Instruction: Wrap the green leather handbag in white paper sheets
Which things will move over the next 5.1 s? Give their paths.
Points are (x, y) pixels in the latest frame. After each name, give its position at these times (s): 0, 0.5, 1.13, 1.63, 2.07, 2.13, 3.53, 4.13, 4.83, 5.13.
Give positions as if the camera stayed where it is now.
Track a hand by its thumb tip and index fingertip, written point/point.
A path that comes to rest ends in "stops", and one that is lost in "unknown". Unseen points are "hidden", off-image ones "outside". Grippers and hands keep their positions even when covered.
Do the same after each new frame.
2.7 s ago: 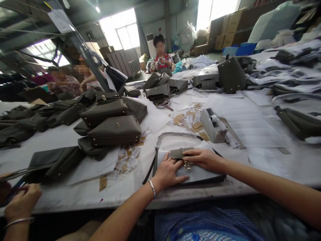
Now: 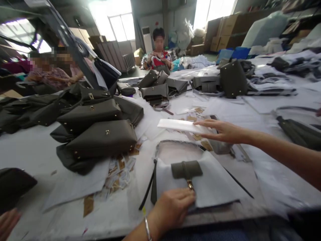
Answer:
green leather handbag with white wrapping: (191, 182) (184, 176) (182, 176) (178, 174) (176, 175) (176, 175) (183, 176) (186, 178) (179, 176) (181, 176)
folded white foam pad: (180, 125) (186, 190) (190, 190) (194, 190) (194, 190) (194, 191) (195, 187) (195, 191) (192, 190) (192, 190)
left hand: (191, 207)/(200, 204) (192, 217)/(199, 207) (209, 217)/(212, 200) (199, 207)/(201, 189) (200, 209)/(202, 190) (200, 209)/(202, 190) (197, 224)/(200, 188) (189, 206)/(205, 196) (201, 205)/(210, 192) (200, 205)/(211, 193)
right hand: (203, 136)/(194, 125) (213, 194)/(198, 187) (216, 198)/(199, 189) (281, 219)/(261, 206) unknown

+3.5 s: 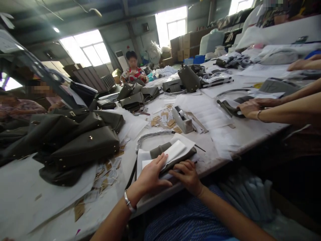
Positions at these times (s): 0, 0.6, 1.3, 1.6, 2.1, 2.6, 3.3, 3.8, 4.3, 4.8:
green leather handbag with white wrapping: (165, 159) (166, 161) (162, 161) (164, 161) (163, 163) (161, 161) (154, 160) (155, 158) (155, 159) (157, 163)
folded white foam pad: (165, 156) (166, 159) (163, 160) (164, 160) (161, 161) (156, 161) (152, 156) (152, 156) (151, 157) (156, 161)
thin white paper strip: hidden hidden hidden hidden hidden hidden (223, 145) (196, 182) (192, 180) (190, 184)
left hand: (169, 181)/(168, 155) (164, 173)/(172, 160) (173, 168)/(177, 157) (172, 169)/(177, 157) (168, 169)/(173, 157) (167, 168)/(167, 156) (160, 165)/(159, 152) (159, 165)/(158, 152) (160, 165)/(160, 153) (165, 168)/(170, 157)
right hand: (174, 173)/(169, 172) (195, 166)/(186, 165) (189, 163)/(179, 159) (200, 156)/(198, 146) (193, 154)/(188, 154) (189, 152)/(186, 151) (210, 147)/(207, 147) (192, 162)/(193, 148) (173, 159)/(171, 157) (182, 144)/(175, 140)

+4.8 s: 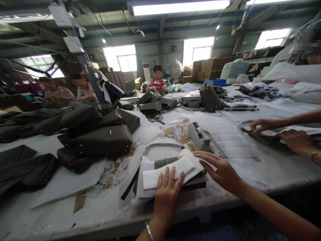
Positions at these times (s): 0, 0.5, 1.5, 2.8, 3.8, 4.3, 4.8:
thin white paper strip: (205, 213) (205, 212) (181, 142) (184, 172) (192, 182) (194, 187) (191, 180)
left hand: (176, 183)/(184, 173) (179, 191)/(184, 179) (176, 189)/(183, 178) (174, 188)/(184, 172) (175, 188)/(187, 174) stops
right hand: (203, 163)/(195, 156) (172, 151)/(174, 148) (177, 148)/(178, 134) (198, 183)/(188, 181) (220, 207)/(206, 196) (214, 216)/(203, 215) (200, 186)/(191, 182)

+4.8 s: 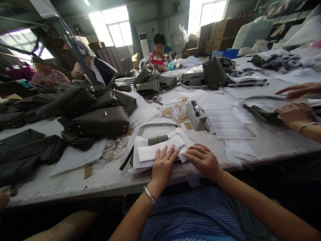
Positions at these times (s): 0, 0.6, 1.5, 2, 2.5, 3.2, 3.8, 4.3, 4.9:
thin white paper strip: (184, 154) (184, 157) (182, 147) (187, 164) (189, 175) (181, 148) stops
left hand: (169, 160)/(179, 149) (167, 161)/(178, 148) (180, 159)/(179, 147) (180, 159)/(180, 148) (179, 158)/(180, 149) (178, 157)/(179, 153) (177, 156)/(179, 150) stops
right hand: (189, 158)/(181, 154) (189, 162)/(182, 162) (203, 180)/(195, 171) (199, 173)/(188, 173) (203, 186)/(191, 185) (180, 143)/(179, 144) (176, 143)/(178, 142) (198, 110)/(199, 110) (202, 102)/(201, 106)

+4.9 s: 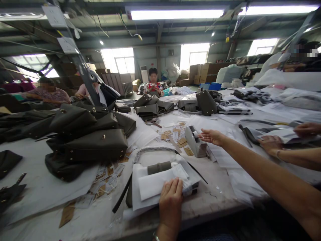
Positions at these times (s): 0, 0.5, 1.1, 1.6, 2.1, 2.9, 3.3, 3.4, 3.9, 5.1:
piece of clear tape: (200, 137) (208, 150) (210, 156) (178, 173) (177, 175) (177, 173) stops
left hand: (177, 191)/(182, 180) (178, 192)/(182, 180) (179, 191)/(182, 180) (181, 190)/(182, 179) (180, 190)/(179, 180) (180, 190)/(182, 182) (182, 191)/(183, 182) (182, 190)/(183, 182) (183, 192)/(183, 182) (141, 200)/(151, 186)
right hand: (200, 130)/(199, 133) (204, 151)/(207, 156) (213, 169)/(213, 170) (182, 178)/(184, 176) (182, 178)/(179, 175) (176, 174)/(174, 164) (170, 161)/(170, 159) (172, 167)/(171, 164) (168, 161)/(175, 165) (179, 199)/(181, 205)

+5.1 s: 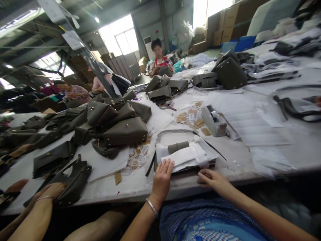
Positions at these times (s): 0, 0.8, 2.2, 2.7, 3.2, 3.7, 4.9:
green leather handbag with white wrapping: (183, 156) (177, 152) (178, 149) (177, 151) (172, 147) (174, 146) (186, 164)
folded white foam pad: (183, 157) (177, 150) (179, 148) (178, 149) (171, 143) (173, 143) (189, 164)
thin white paper strip: (200, 155) (189, 137) (193, 138) (191, 140) (181, 135) (186, 132) hidden
piece of clear tape: (198, 151) (188, 135) (191, 136) (188, 137) (178, 130) (183, 129) hidden
thin white paper strip: hidden (281, 160) (271, 160) (232, 185) (208, 197) (176, 172) (166, 145)
left hand: (167, 172)/(174, 162) (175, 171)/(169, 159) (172, 167)/(171, 159) (173, 168)/(170, 158) (167, 167)/(160, 157) (167, 165)/(164, 155) (185, 180)/(189, 171)
right hand: (199, 172)/(200, 176) (188, 171)/(184, 159) (277, 150)/(272, 152) (227, 173)/(223, 174) (197, 185)/(194, 164) (177, 178)/(171, 167) (163, 140)/(166, 141)

